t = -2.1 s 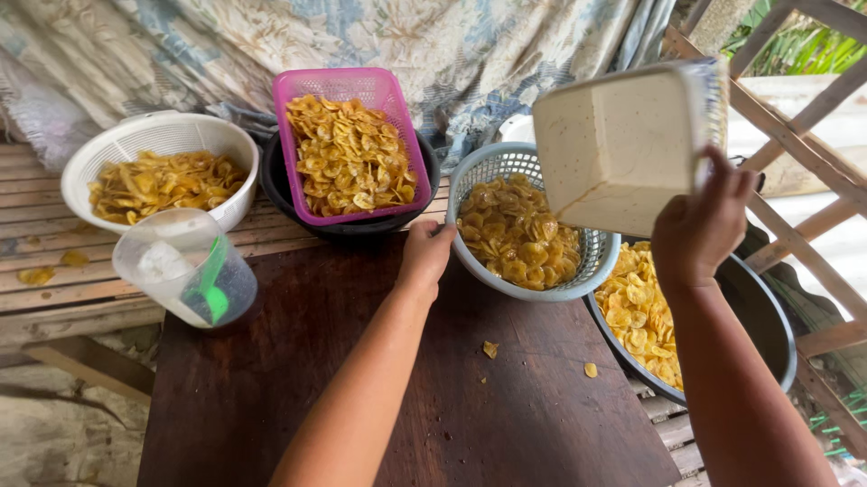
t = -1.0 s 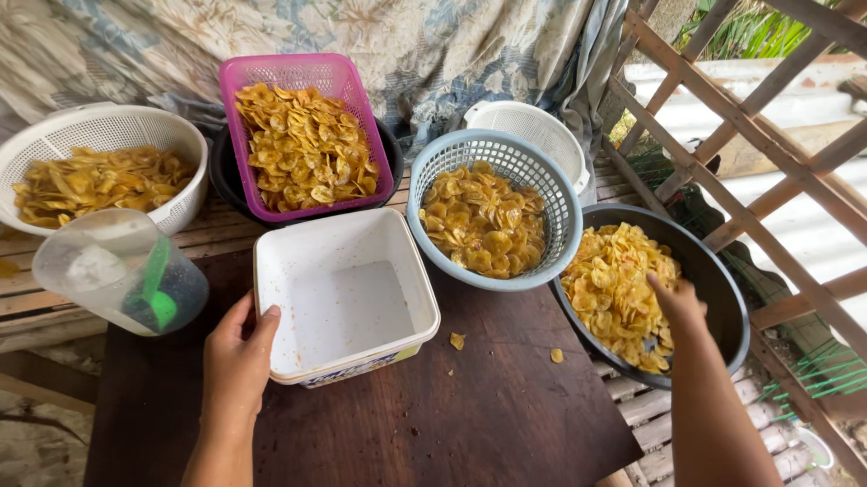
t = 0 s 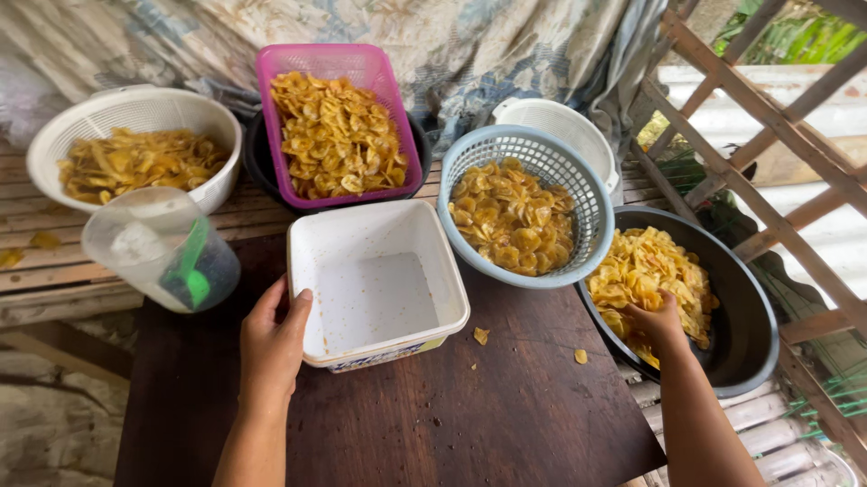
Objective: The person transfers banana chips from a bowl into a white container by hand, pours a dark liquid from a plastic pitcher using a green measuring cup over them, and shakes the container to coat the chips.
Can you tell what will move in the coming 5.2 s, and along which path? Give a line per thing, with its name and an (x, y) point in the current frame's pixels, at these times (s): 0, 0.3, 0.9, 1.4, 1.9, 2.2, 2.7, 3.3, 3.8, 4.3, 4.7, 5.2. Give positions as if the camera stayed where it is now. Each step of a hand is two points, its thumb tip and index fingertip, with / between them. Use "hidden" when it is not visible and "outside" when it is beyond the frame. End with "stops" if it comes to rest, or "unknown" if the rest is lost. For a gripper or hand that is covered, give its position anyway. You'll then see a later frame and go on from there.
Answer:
handful of banana chips: (648, 303) (645, 300) (659, 303) (703, 288) (508, 209) (353, 302) stops
right hand: (623, 306)/(657, 287) (618, 305)/(651, 285) (636, 298)/(650, 295) (680, 280)/(697, 271) (493, 225)/(498, 184) (352, 282)/(347, 237) (480, 253)/(465, 243) (481, 250)/(471, 240) (522, 214)/(516, 197) (612, 305)/(646, 311) (615, 316)/(649, 314) (602, 323)/(642, 305)

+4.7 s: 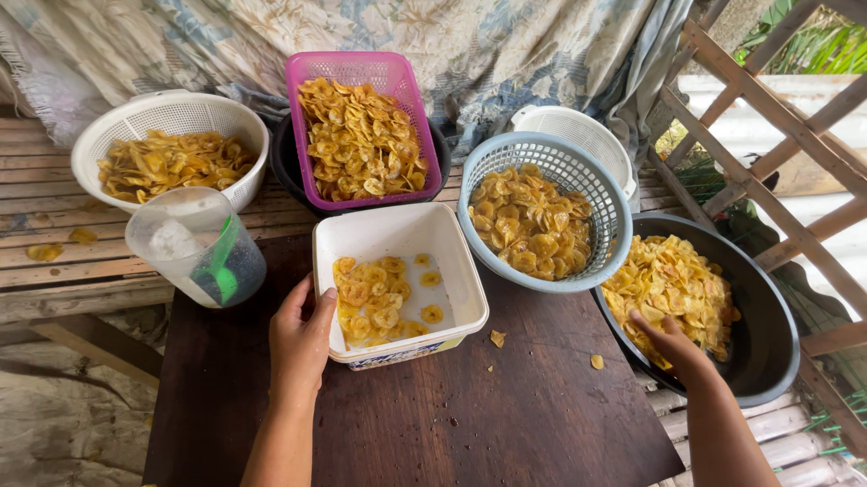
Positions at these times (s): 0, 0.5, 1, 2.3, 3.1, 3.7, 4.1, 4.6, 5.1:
clear plastic pitcher: (196, 249) (196, 249) (196, 249) (196, 249) (196, 249) (194, 245) (241, 258) (261, 265) (267, 265)
green measuring scoop: (221, 266) (221, 266) (221, 266) (221, 266) (221, 266) (221, 266) (262, 263) (269, 261) (280, 256)
handful of banana chips: hidden hidden (663, 331) (685, 344) (445, 235) (382, 295) hidden hidden hidden
left hand: (333, 290)/(327, 271) (333, 290)/(326, 271) (333, 289)/(326, 270) (327, 290)/(322, 270) (329, 286)/(319, 268) (150, 224)/(134, 236) (196, 241)/(195, 251) (230, 257)/(220, 265) (228, 253)/(223, 261)
right hand: (629, 321)/(664, 321) (616, 328)/(657, 312) (630, 338)/(663, 321) (679, 324)/(677, 317) (448, 257)/(455, 210) (370, 264)/(389, 267) (261, 254)/(255, 242) (296, 266)/(297, 268) (292, 249)/(294, 249)

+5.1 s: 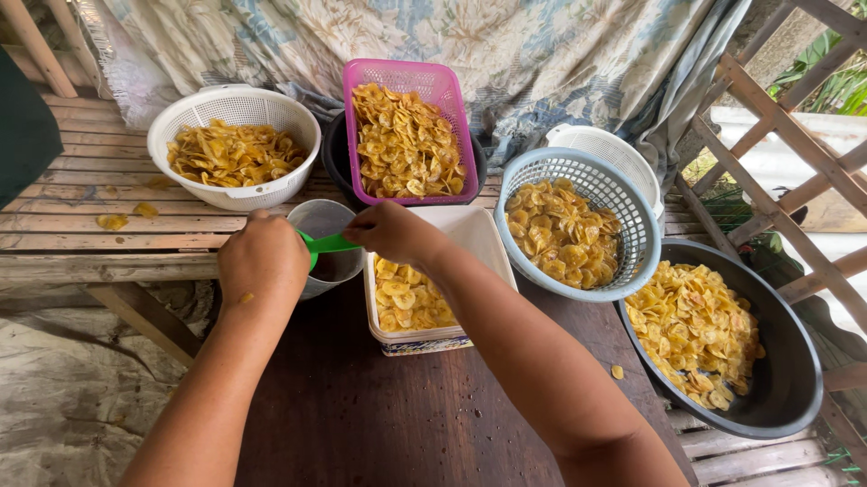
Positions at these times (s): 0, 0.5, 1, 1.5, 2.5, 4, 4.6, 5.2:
clear plastic pitcher: (320, 249) (322, 247) (321, 248) (323, 245) (319, 245) (312, 243) (283, 250) (283, 253)
green measuring scoop: (322, 245) (372, 240) (464, 234) (331, 240) (346, 239) (314, 248) (431, 247) (307, 203)
left hand: (288, 235)/(282, 242) (290, 231)/(283, 242) (288, 229)/(281, 240) (292, 228)/(287, 238) (285, 227)/(281, 236) (281, 225)/(276, 235) (238, 230)/(235, 243) (236, 229)/(231, 241)
right hand: (343, 237)/(343, 237) (427, 235)/(422, 240) (508, 265)/(500, 247) (364, 230)/(366, 229) (399, 224)/(396, 234) (321, 237)/(323, 235) (476, 246)/(473, 241) (355, 204)/(353, 193)

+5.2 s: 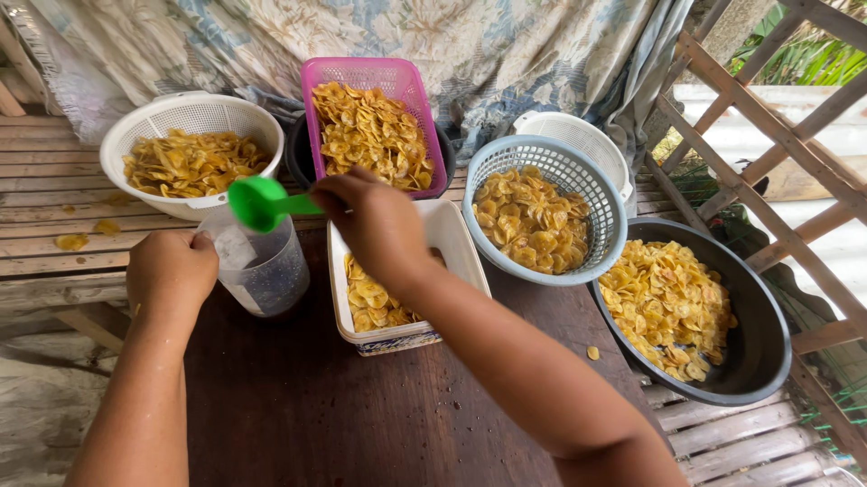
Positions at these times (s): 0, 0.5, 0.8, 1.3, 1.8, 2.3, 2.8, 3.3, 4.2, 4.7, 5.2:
white square plastic container: (405, 277) (405, 277) (402, 270) (389, 220) (390, 223) (388, 217) (388, 210) (390, 214) (385, 230) (393, 207) (394, 205)
clear plastic pitcher: (255, 257) (226, 236) (231, 230) stops
green measuring scoop: (272, 204) (249, 253) stops
left hand: (206, 236)/(202, 248) (176, 214)/(172, 231) (200, 216)/(188, 228) (318, 243)/(311, 221) (320, 241)/(320, 227) (315, 242)/(309, 228) (309, 236)/(308, 221) (310, 235)/(310, 221) (312, 239)/(312, 226) (319, 238)/(322, 231) (318, 239)/(320, 228)
right hand: (319, 202)/(318, 192) (439, 233)/(451, 209) (453, 267)/(471, 230) (466, 242)/(473, 196) (469, 251)/(467, 202) (469, 248)/(470, 198) (472, 245)/(475, 191) (472, 247)/(474, 196) (467, 249)/(462, 203) (480, 246)/(481, 192) (487, 244)/(490, 189)

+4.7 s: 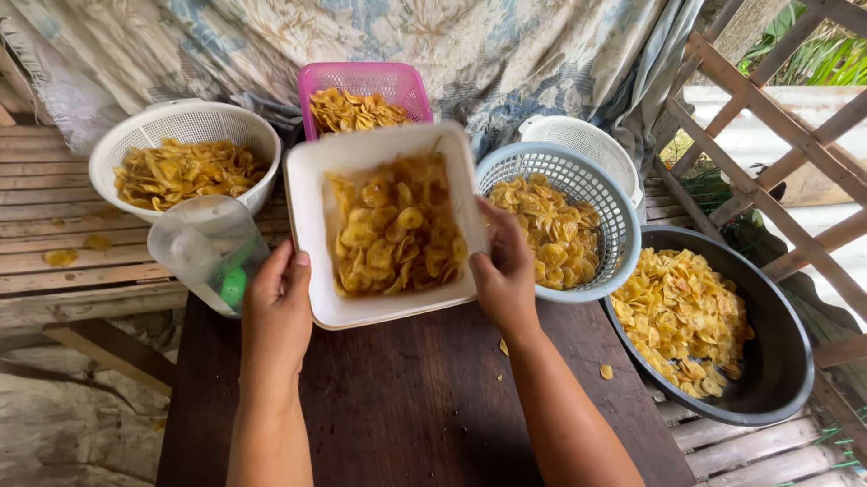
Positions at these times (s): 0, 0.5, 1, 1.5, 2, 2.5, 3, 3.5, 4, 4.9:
white square plastic container: (387, 225) (388, 223) (390, 239) (391, 262) (389, 269) (383, 255) (380, 233) (379, 223) (385, 230) (379, 237)
left hand: (309, 259)/(313, 251) (308, 261)/(310, 248) (312, 261)/(315, 256) (312, 260)/(313, 257) (308, 264)/(306, 261) (307, 265)/(302, 256) (301, 263)/(302, 256) (296, 262)/(292, 251) (306, 260)/(303, 248) (300, 268)/(299, 266)
right hand: (480, 264)/(481, 207) (487, 262)/(490, 204) (482, 262)/(478, 208) (473, 265)/(466, 221) (468, 268)/(461, 226) (466, 267)/(460, 223) (471, 266)/(471, 217) (473, 261)/(476, 209) (474, 264)/(477, 212) (467, 266)/(465, 217)

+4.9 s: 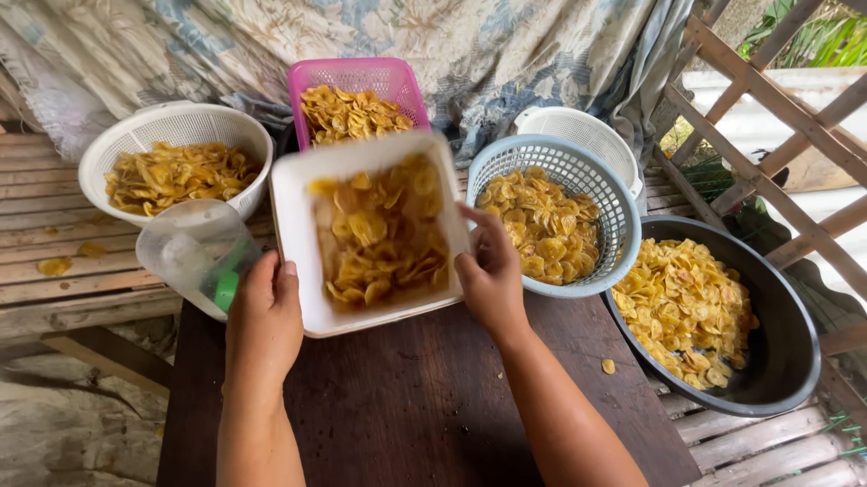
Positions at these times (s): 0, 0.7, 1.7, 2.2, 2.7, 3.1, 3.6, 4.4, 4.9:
white square plastic container: (373, 233) (386, 237) (379, 253) (379, 230) (383, 219) (387, 263) (385, 238) (380, 232) (381, 216)
left hand: (292, 265)/(293, 263) (304, 258)/(303, 254) (300, 261)/(297, 255) (304, 262)/(299, 260) (305, 261)/(303, 257) (305, 262)/(300, 259) (307, 258)/(303, 261) (304, 253)/(295, 246) (302, 253)/(296, 249)
right hand: (463, 261)/(460, 211) (476, 254)/(471, 206) (461, 255)/(454, 216) (469, 257)/(469, 209) (478, 255)/(479, 207) (469, 264)/(458, 218) (468, 259)/(464, 206) (464, 263)/(462, 214) (469, 258)/(475, 210)

